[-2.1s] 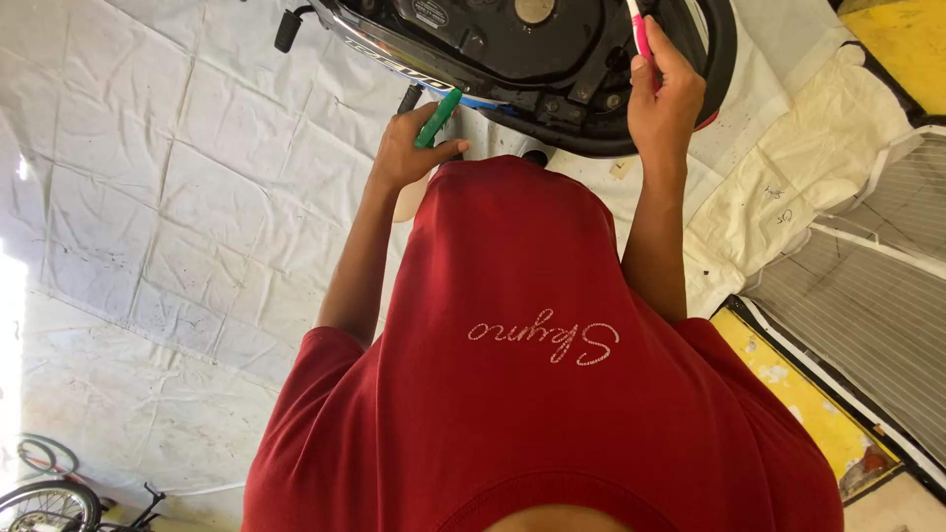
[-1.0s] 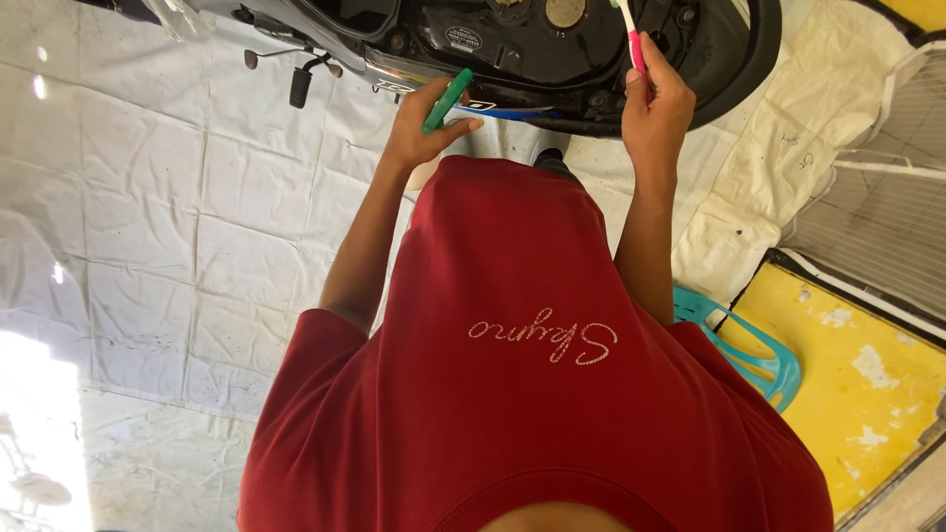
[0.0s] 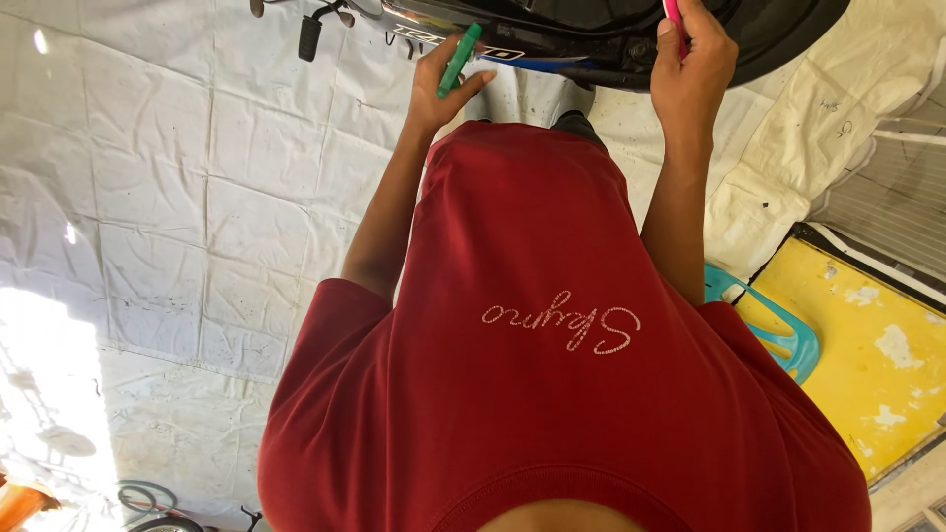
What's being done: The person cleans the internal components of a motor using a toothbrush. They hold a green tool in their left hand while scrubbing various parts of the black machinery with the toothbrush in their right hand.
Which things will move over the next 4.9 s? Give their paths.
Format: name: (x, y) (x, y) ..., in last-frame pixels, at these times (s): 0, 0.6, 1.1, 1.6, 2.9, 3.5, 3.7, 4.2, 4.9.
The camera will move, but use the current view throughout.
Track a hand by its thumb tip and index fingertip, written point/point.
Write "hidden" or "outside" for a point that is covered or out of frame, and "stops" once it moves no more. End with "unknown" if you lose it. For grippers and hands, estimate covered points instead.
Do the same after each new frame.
pink and white toothbrush: (670, 7) outside (672, 2) (705, 12) (638, 28) (619, 24) (623, 34) (636, 28) (626, 33)
spray bottle with green trigger head: (457, 62) (462, 71) (449, 78) (428, 85) (469, 124) (473, 123) (468, 114) (466, 109) (461, 107)
left hand: (494, 75)/(481, 49) (490, 83)/(477, 78) (477, 78)/(459, 90) (461, 88)/(444, 95) (496, 140)/(480, 131) (498, 136)/(493, 112) (493, 127)/(492, 98) (492, 121)/(493, 89) (491, 122)/(490, 73)
right hand: (666, 21)/outside (668, 25)/outside (671, 32)/outside (709, 35)/outside (656, 35)/(652, 23) (648, 21)/(624, 13) (653, 41)/(633, 24) (670, 34)/(646, 16) (657, 38)/(635, 24)

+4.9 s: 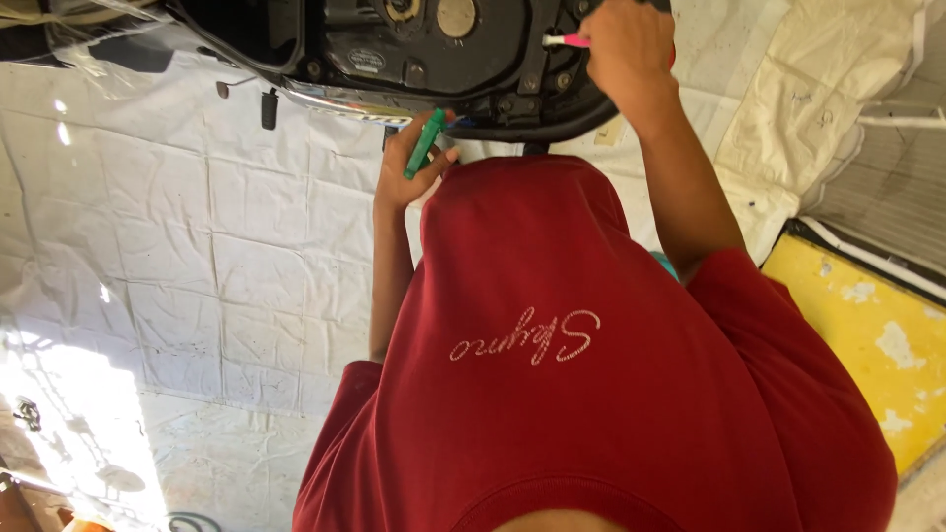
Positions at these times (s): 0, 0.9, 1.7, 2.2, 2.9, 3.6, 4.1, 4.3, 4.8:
pink and white toothbrush: (579, 41) (583, 47) (581, 49) (585, 53) (586, 48) (569, 35) (583, 17) (572, 57) (560, 61)
right hand: (612, 41)/(587, 31) (612, 45)/(594, 42) (609, 54)/(588, 41) (610, 49)/(595, 44) (607, 44)/(591, 37) (591, 25)/(586, 35) (612, 18)/(593, 7) (593, 38)/(585, 43) (589, 42)/(576, 44)

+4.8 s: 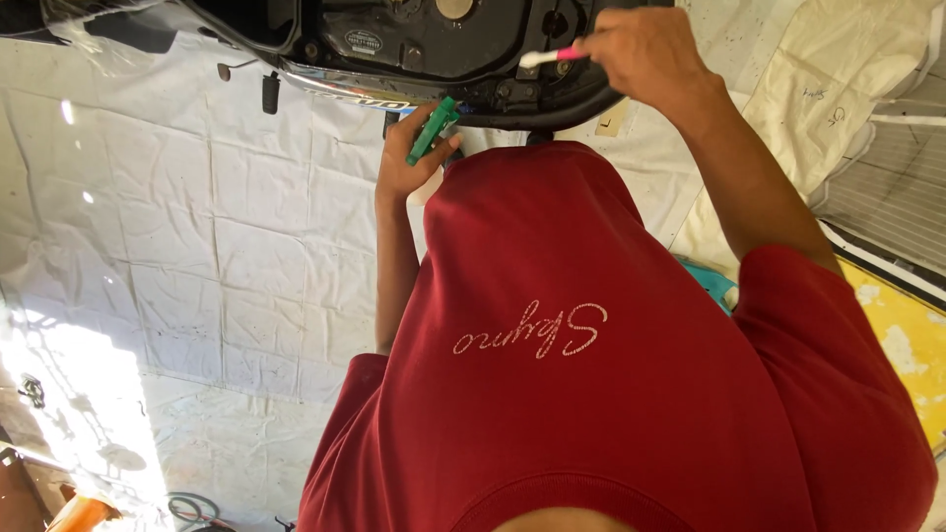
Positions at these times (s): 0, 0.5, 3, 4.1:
pink and white toothbrush: (571, 53) (594, 12) hidden outside
right hand: (601, 34)/(588, 36) (613, 18)/(593, 26) unknown

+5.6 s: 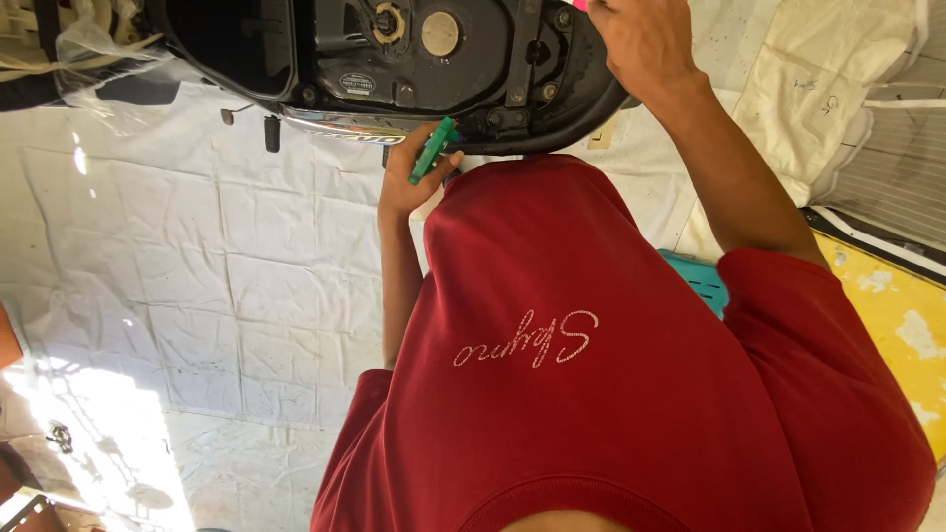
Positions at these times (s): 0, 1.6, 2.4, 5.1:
pink and white toothbrush: (581, 4) (563, 66) (550, 97) hidden
right hand: (615, 19)/(599, 8) (591, 59)/(562, 80) (578, 84)/(559, 89) unknown

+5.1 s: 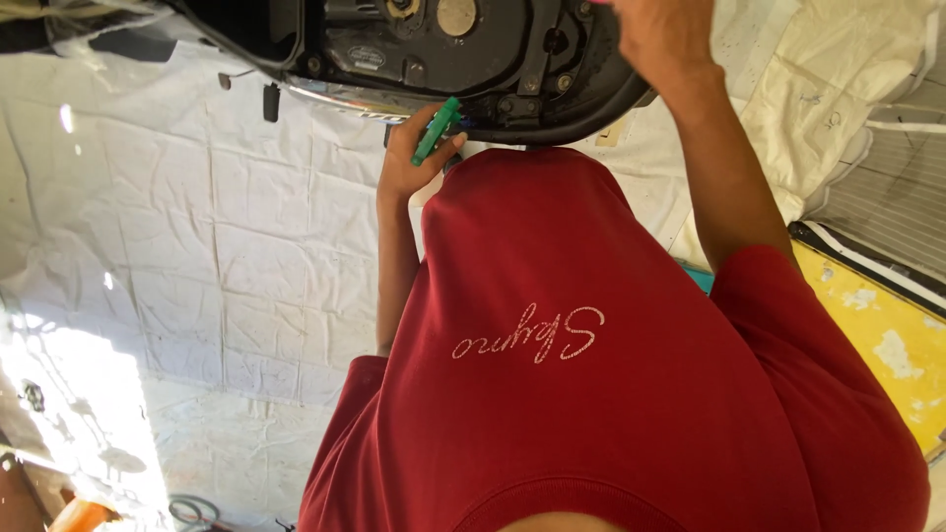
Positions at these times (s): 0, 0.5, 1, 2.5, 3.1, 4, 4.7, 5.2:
pink and white toothbrush: hidden (571, 40) (568, 64) (588, 24) outside outside (540, 55) (546, 31)

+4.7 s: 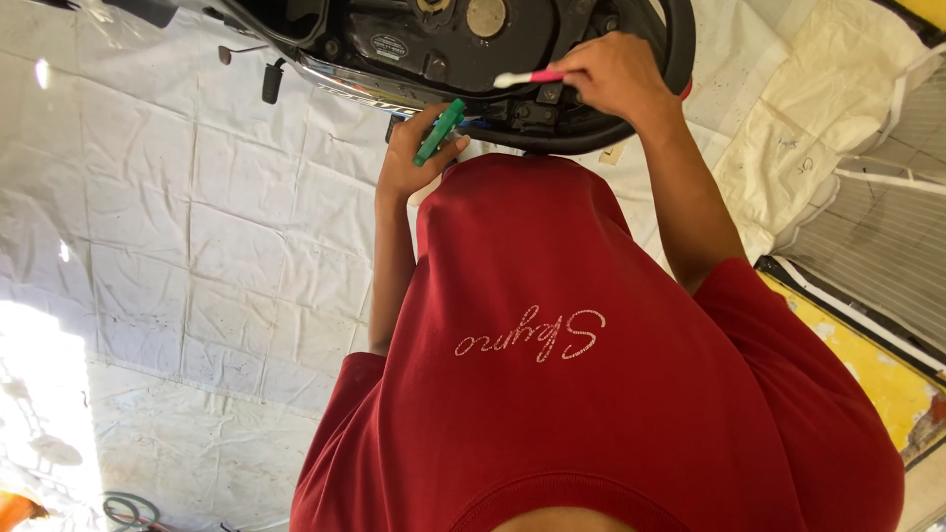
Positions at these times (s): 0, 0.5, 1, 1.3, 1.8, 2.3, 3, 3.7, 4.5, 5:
pink and white toothbrush: (547, 75) (557, 54) (573, 21) (567, 37) (567, 50) (563, 35) (561, 7) (540, 19) (517, 32) (532, 58)
right hand: (579, 61)/(560, 56) (581, 60)/(565, 51) (586, 34)/(574, 30) (586, 50)/(571, 43) (591, 58)/(578, 45) (590, 28)/(579, 25) (580, 14)/(572, 2) outside (535, 36)/(524, 30) (554, 58)/(545, 53)

